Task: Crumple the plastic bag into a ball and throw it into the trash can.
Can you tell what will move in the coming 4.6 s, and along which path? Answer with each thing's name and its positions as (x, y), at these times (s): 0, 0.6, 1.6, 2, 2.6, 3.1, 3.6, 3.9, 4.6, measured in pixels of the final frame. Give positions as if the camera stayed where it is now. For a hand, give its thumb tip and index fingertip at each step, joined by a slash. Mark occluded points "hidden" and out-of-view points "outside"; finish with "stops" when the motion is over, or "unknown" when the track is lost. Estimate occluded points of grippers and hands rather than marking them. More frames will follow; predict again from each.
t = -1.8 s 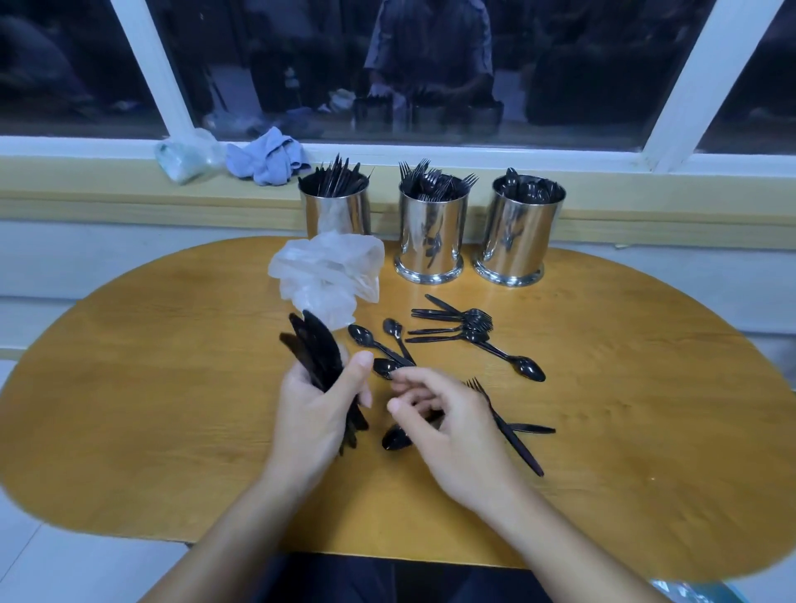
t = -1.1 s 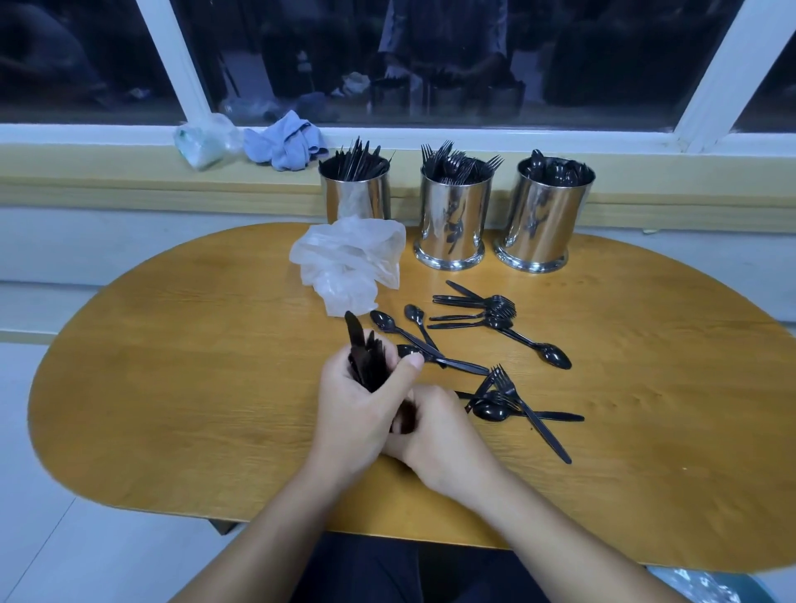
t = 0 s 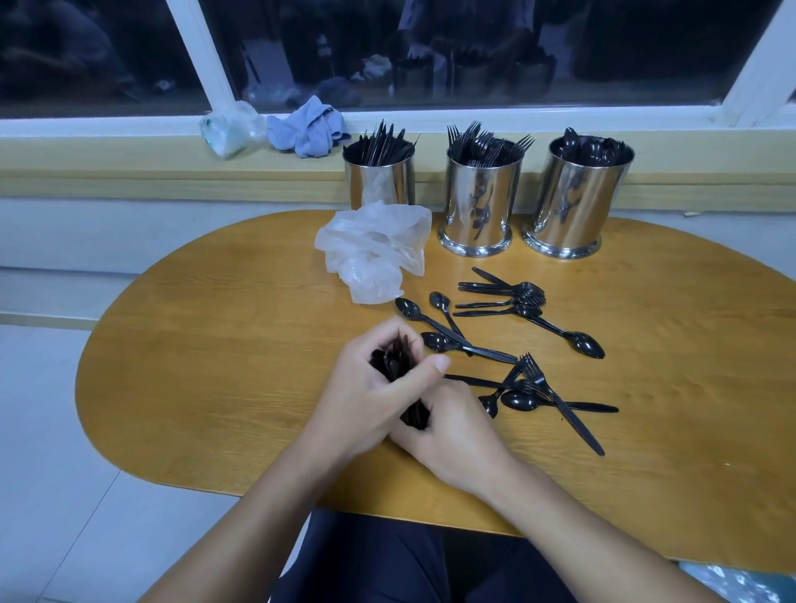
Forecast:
bunch of black plastic knives: (400, 375) (389, 333) (381, 139) stops
black plastic fork: (562, 404) (562, 404) (562, 404) (562, 404) (562, 404) (559, 400) (564, 388) (550, 341) hidden
black plastic fork: (480, 382) (480, 382) (480, 382) (480, 382) (480, 382) (512, 390) (525, 390) (519, 322) hidden
left hand: (441, 365)/(417, 367) (410, 327)/(393, 351) (392, 146)/(361, 150) (394, 122)/(370, 113) (483, 368)/(488, 375) (501, 381)/(498, 390) (510, 377)/(501, 384) (518, 331)/(530, 332) (505, 293)/(491, 289)
right hand: (387, 412)/(392, 402) (384, 378)/(392, 386) (383, 184)/(401, 174) (419, 188)/(431, 180) (556, 414)/(566, 392) (571, 420)/(574, 412) (569, 410)/(583, 420) (553, 370)/(565, 389) (547, 361)/(551, 367)

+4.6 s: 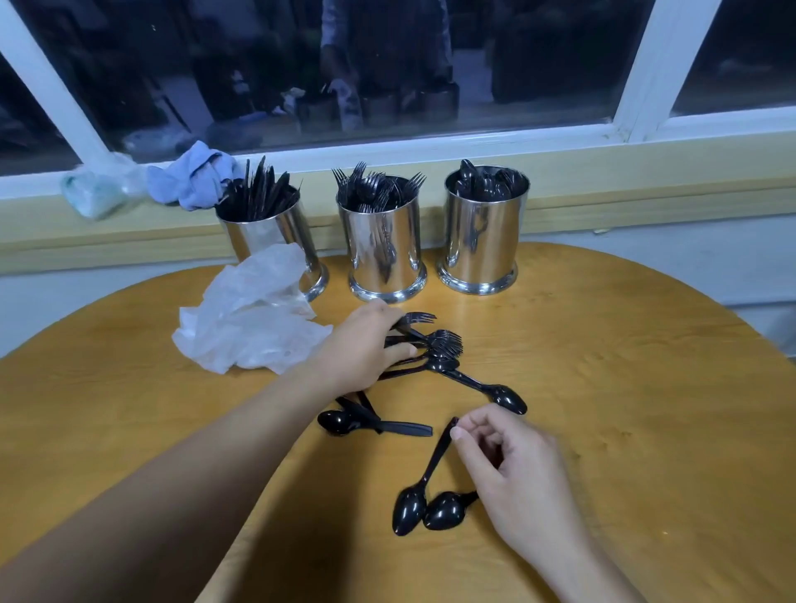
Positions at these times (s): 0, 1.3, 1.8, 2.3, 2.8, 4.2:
bunch of black plastic forks: (417, 333) (399, 315) (315, 389) (303, 476) (339, 476) (399, 397)
black plastic fork: (401, 360) (401, 360) (409, 357) (357, 480) (357, 441) hidden
left hand: (415, 348)/(400, 344) (406, 325)/(405, 338) (323, 379)/(342, 387) (311, 441)/(336, 482) (372, 486)/(354, 529) (353, 424)/(384, 449)
right hand: (458, 434)/(463, 443) (462, 395)/(466, 405) (445, 346)/(441, 331) (398, 438)/(393, 450) (343, 483)/(343, 472) (374, 394)/(375, 404)

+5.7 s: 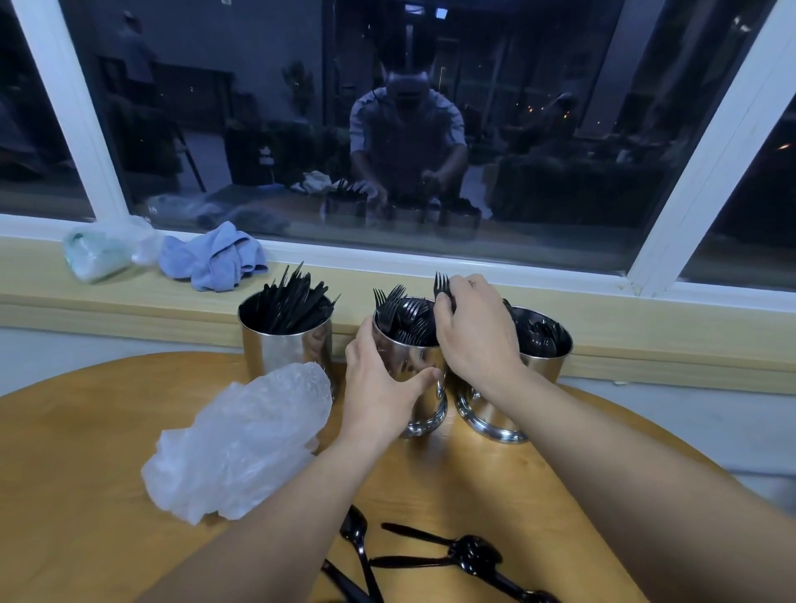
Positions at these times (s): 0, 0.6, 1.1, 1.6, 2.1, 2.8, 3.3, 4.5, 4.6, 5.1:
bunch of black plastic forks: (442, 298) (445, 297) (428, 316) (427, 323) stops
left hand: (441, 371)/(372, 312) (443, 371)/(371, 312) (438, 370)/(371, 312) (427, 387)/(381, 341) outside outside outside outside outside outside
right hand: (447, 295)/(453, 312) (435, 291)/(451, 275) (415, 306)/(416, 305) (417, 352)/(446, 295) outside outside outside outside outside outside/(370, 581)

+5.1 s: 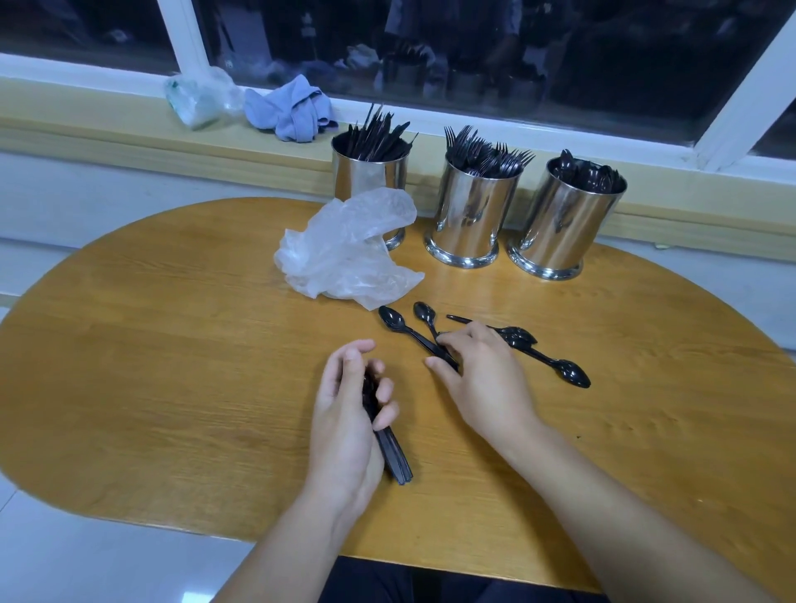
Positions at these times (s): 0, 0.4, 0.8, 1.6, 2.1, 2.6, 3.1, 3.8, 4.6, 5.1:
black plastic spoon: (384, 433) (379, 439) (402, 426) (388, 435) (414, 425) (416, 436) (419, 439) (413, 446) (436, 463) (442, 439)
black plastic spoon: (417, 336) (417, 338) (402, 411) hidden hidden hidden hidden hidden hidden hidden
black plastic spoon: (432, 326) (432, 326) (432, 326) (431, 355) (414, 396) hidden hidden hidden hidden hidden
black plastic spoon: (510, 338) (510, 338) (510, 338) (510, 338) (510, 338) (510, 338) (477, 349) (482, 367) (462, 430) hidden
black plastic spoon: (491, 328) (491, 328) (491, 328) (491, 328) (491, 328) (491, 328) (491, 328) (491, 328) (503, 374) (510, 403)
black plastic spoon: (553, 364) (553, 364) (553, 364) (553, 364) (553, 364) (553, 364) (530, 358) hidden hidden hidden
left hand: (357, 350)/(378, 348) (371, 351)/(380, 360) (377, 341)/(387, 342) (378, 346)/(392, 347) (404, 338)/(403, 342) (407, 341)/(417, 352) (426, 355)/(434, 358) (446, 354)/(442, 376) (495, 405)/(506, 390) (483, 394)/(483, 358)
right hand: (432, 360)/(441, 340) (454, 358)/(451, 364) (427, 434)/(427, 460) (463, 369)/(464, 367) (442, 425)/(448, 431) (524, 348)/(535, 325) (514, 351)/(512, 339) (529, 350)/(516, 347) (512, 387)/(506, 371) (541, 402)/(535, 399)

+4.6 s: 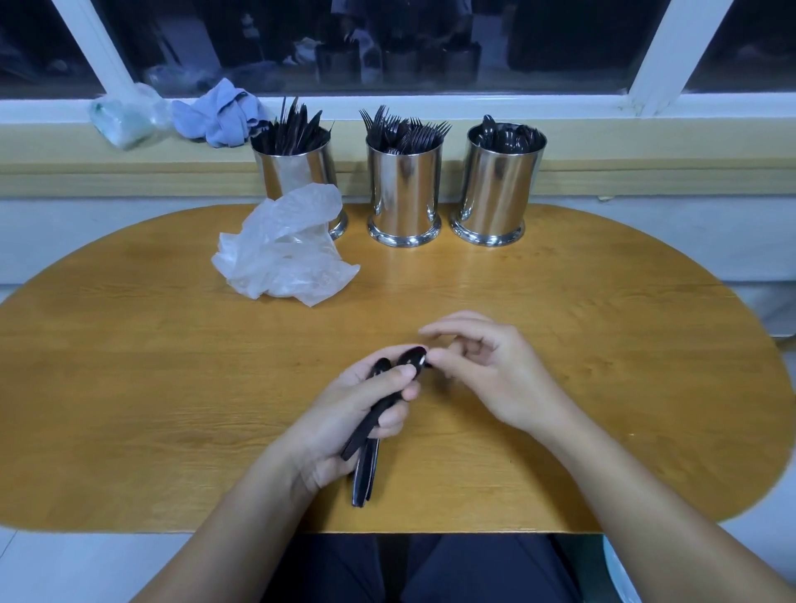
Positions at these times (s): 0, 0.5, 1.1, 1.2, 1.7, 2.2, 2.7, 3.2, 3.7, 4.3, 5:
black plastic spoon: (371, 435) (376, 412) (396, 420) (398, 419) (387, 414) (392, 418) (397, 425) (406, 411) (431, 264) (515, 59) (518, 95)
black plastic spoon: (445, 345) (459, 371) (418, 370) (413, 385) hidden hidden hidden hidden hidden hidden hidden
black plastic spoon: hidden hidden (490, 345) (490, 345) (468, 357) (477, 356) (486, 349) (426, 390) hidden hidden hidden
left hand: (416, 372)/(431, 357) (406, 363)/(406, 330) (406, 324)/(416, 335) (419, 333)/(415, 332) (396, 364)/(396, 327) (387, 316)/(401, 332) (400, 318)/(412, 332) (406, 331)/(414, 329) (443, 180)/(442, 174) outside (530, 88)/(530, 85)
right hand: (434, 353)/(427, 340) (477, 365)/(472, 363) (436, 367)/(430, 369) (429, 375)/(423, 378) (452, 361)/(458, 351) (493, 370)/(494, 372) (532, 382)/(520, 375) (432, 385)/(437, 398) (505, 305)/(503, 328) (510, 199)/(557, 160) (500, 187)/(553, 145)

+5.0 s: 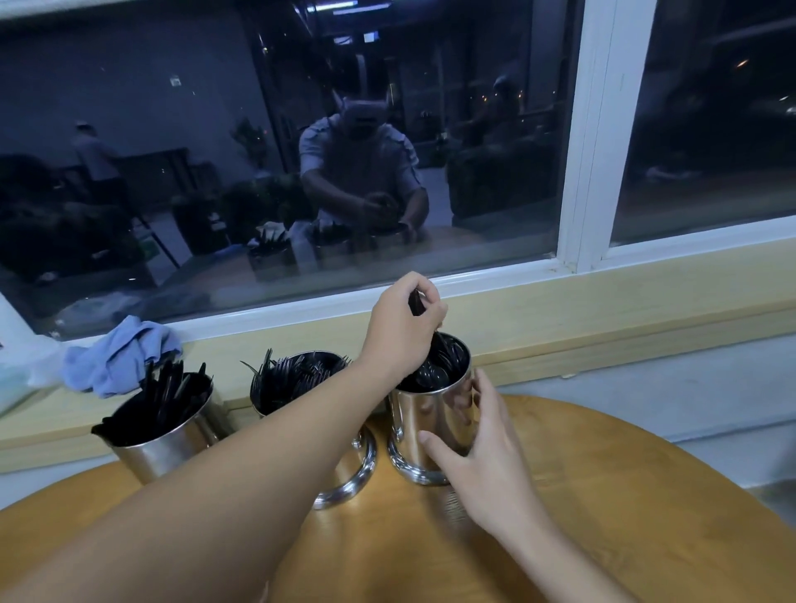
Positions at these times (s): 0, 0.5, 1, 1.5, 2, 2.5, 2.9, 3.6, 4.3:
translucent white plastic bag: outside outside outside outside outside outside outside (178, 593) outside
black plastic spoon: (420, 317) (420, 328) (412, 347) stops
left hand: (434, 305)/(431, 305) (415, 305)/(422, 312) (447, 294)/(456, 323) (417, 275)/(410, 296) (395, 297)/(378, 325) (248, 520)/(259, 560) outside outside/(147, 583) outside
right hand: (422, 432)/(477, 365) (424, 428)/(472, 362) (425, 426)/(468, 361) (425, 431)/(465, 363) (429, 440)/(476, 362) (401, 558)/(392, 598) outside/(212, 594) (195, 602)/(221, 521) outside

